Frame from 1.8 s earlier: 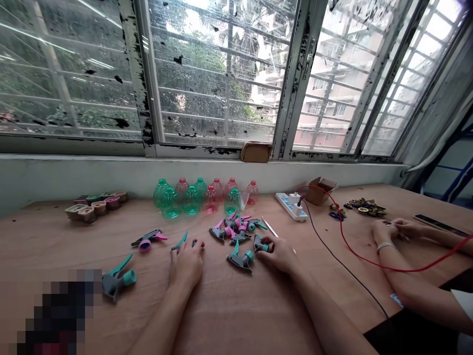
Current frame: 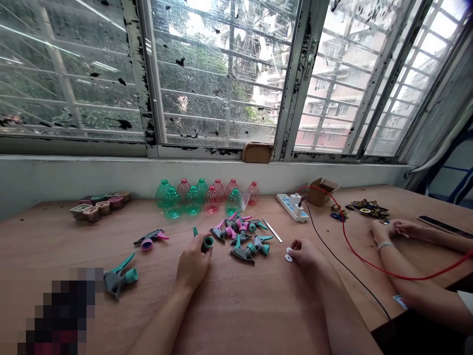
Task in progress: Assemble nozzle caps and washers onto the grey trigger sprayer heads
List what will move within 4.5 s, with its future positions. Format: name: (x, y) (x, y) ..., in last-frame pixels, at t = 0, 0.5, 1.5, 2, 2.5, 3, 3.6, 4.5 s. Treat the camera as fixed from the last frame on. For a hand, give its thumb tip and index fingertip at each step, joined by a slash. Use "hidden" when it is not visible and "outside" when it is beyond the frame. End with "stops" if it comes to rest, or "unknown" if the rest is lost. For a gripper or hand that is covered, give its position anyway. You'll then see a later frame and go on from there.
grey sprayer head with teal trigger: (203, 243) (206, 246) (221, 259) stops
small white washer: (289, 250) (278, 243) (224, 260) stops
left hand: (210, 247)/(213, 236) (212, 251)/(214, 238) (222, 268)/(232, 246) stops
right hand: (288, 251)/(291, 252) (275, 245)/(276, 244) (226, 259)/(225, 257) (228, 260)/(224, 259) (230, 261)/(224, 263) (231, 261)/(223, 265) (232, 259)/(223, 259) (234, 262)/(227, 265)

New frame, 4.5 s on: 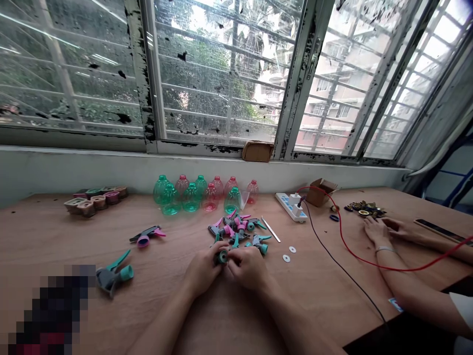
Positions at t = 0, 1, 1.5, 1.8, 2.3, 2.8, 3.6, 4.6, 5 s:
grey sprayer head with teal trigger: (221, 255) (222, 254) (242, 237) stops
grey sprayer head with pink trigger: (146, 236) (146, 236) (146, 236) (146, 236) (146, 236) (141, 236) (173, 240) (197, 240) (199, 243)
small white washer: (286, 258) (286, 258) (286, 258) (286, 258) (285, 257) (286, 257) (283, 265) (225, 247) (232, 251)
left hand: (219, 266)/(231, 248) (215, 268)/(231, 240) (222, 256)/(225, 235) (221, 258)/(226, 241) (210, 253)/(211, 238) (171, 238)/(166, 229) (195, 246)/(197, 241) (200, 245)/(204, 234) (206, 248)/(205, 239)
right hand: (232, 261)/(224, 263) (222, 264)/(218, 251) (241, 239)/(244, 232) (247, 234)/(249, 231) (287, 259)/(286, 257) (287, 259)/(285, 248) (287, 269)/(285, 267) (224, 249)/(224, 246) (231, 251)/(230, 252)

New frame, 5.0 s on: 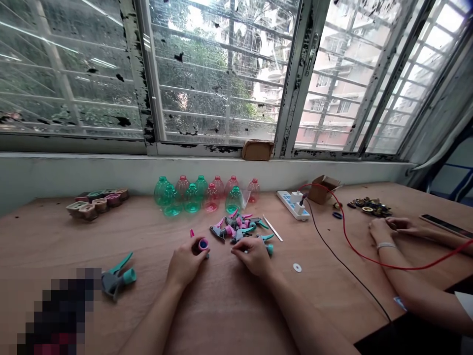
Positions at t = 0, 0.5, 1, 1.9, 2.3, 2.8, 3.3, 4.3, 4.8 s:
grey sprayer head with pink trigger: (200, 244) (209, 246) (219, 252) (218, 256) (219, 257) (219, 256) stops
left hand: (207, 248)/(207, 239) (211, 251)/(217, 242) (221, 256)/(228, 245) (218, 262)/(229, 250) (221, 262)/(229, 255) stops
right hand: (232, 250)/(232, 252) (228, 250)/(228, 252) (226, 251)/(225, 249) (224, 256)/(220, 257) (224, 256)/(220, 260) (223, 255)/(221, 257) (224, 255)/(222, 259) (225, 255)/(222, 257) (229, 255)/(224, 260)

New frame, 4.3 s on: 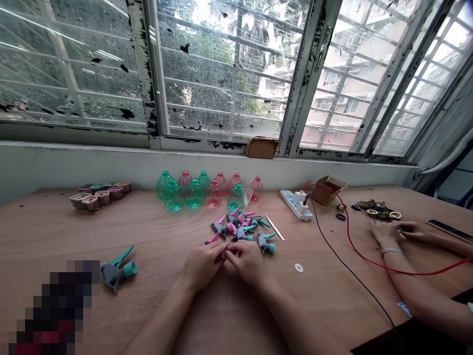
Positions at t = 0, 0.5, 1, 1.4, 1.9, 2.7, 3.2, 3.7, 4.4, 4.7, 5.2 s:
grey sprayer head with pink trigger: (220, 252) (223, 252) (222, 252) (222, 250) (225, 252) (265, 235) stops
grey sprayer head with teal trigger: (117, 271) (117, 271) (117, 271) (117, 271) (117, 271) (117, 271) (115, 268) (184, 251) (199, 251) (202, 243) (220, 246)
small white washer: (299, 267) (299, 267) (299, 267) (299, 267) (299, 267) (298, 266) (297, 265) (273, 285) (226, 249) (233, 243) (228, 250)
left hand: (221, 257)/(229, 248) (222, 256)/(231, 249) (222, 256)/(230, 246) (221, 255)/(231, 242) (217, 256)/(230, 234) (206, 240)/(205, 232) (174, 233)/(162, 233) (182, 230)/(189, 226) (198, 252)/(206, 252) (201, 253)/(207, 246) (222, 249)/(226, 242)
right hand: (226, 252)/(222, 254) (230, 252)/(225, 257) (227, 252)/(221, 255) (227, 251)/(223, 253) (223, 260)/(221, 247) (263, 230)/(268, 228) (298, 270)/(296, 263) (278, 288)/(276, 283) (229, 250)/(223, 251) (233, 245)/(228, 244) (225, 254)/(226, 254)

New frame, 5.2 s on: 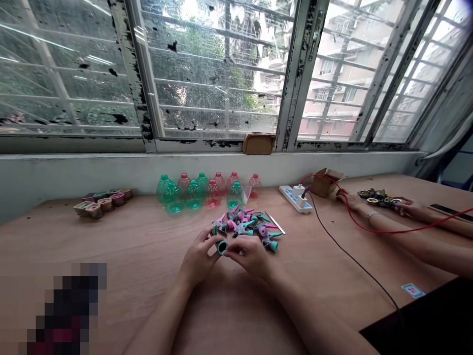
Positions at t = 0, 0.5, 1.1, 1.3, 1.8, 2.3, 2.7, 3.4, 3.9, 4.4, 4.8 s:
grey sprayer head with teal trigger: (220, 246) (222, 246) (222, 246) (221, 246) (221, 247) (220, 246) (221, 247) (232, 242) stops
left hand: (223, 248)/(226, 241) (224, 248)/(229, 239) (224, 252)/(231, 241) (226, 252)/(232, 242) (226, 252)/(231, 244) (225, 251)/(230, 243) (221, 254)/(230, 240) (223, 254)/(229, 242) (227, 254)/(233, 250) (223, 252)/(228, 251) (223, 250)/(226, 251)
right hand: (225, 253)/(226, 253) (227, 247)/(226, 245) (226, 248)/(225, 248) (226, 249)/(225, 249) (227, 250)/(224, 249) (227, 249)/(225, 249) (225, 254)/(224, 248) (234, 240)/(234, 231) (265, 214)/(264, 214) (279, 223)/(279, 223) (278, 224)/(279, 225)

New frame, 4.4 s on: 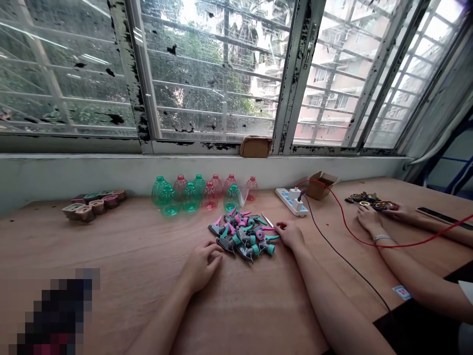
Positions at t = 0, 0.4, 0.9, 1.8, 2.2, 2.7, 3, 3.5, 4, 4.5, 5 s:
grey sprayer head with teal trigger: (228, 244) (228, 244) (228, 244) (228, 244) (226, 243) (227, 243) (221, 256) (221, 255) (222, 258) (222, 260) (225, 267)
small white washer: hidden hidden hidden hidden hidden hidden hidden (225, 256) (226, 260) (227, 262) (230, 271)
thin white dip tube: (268, 222) (268, 221) (271, 223) (239, 238) (244, 228) (244, 228) (248, 225) (244, 237) (244, 236) (243, 232) (243, 232)
pile of grey sprayer heads: (242, 234) (242, 234) (242, 234) (236, 232) (233, 228) (234, 225) (238, 225) stops
left hand: (220, 256)/(225, 255) (220, 254)/(223, 255) (220, 255)/(224, 257) (219, 258)/(223, 258) (220, 261)/(228, 248) (224, 262)/(228, 240) (228, 262)/(227, 252) (228, 263)/(226, 255) (226, 268)/(231, 259) (226, 269)/(234, 258) (228, 276)/(236, 269)
right hand: (275, 226)/(276, 226) (275, 228)/(275, 228) (279, 228)/(277, 226) (244, 261)/(250, 237) (243, 246)/(250, 227) (241, 242)/(249, 224) (250, 228)/(254, 226) (247, 236)/(248, 242) (247, 236)/(246, 241) (249, 236)/(242, 232) (251, 237)/(246, 239)

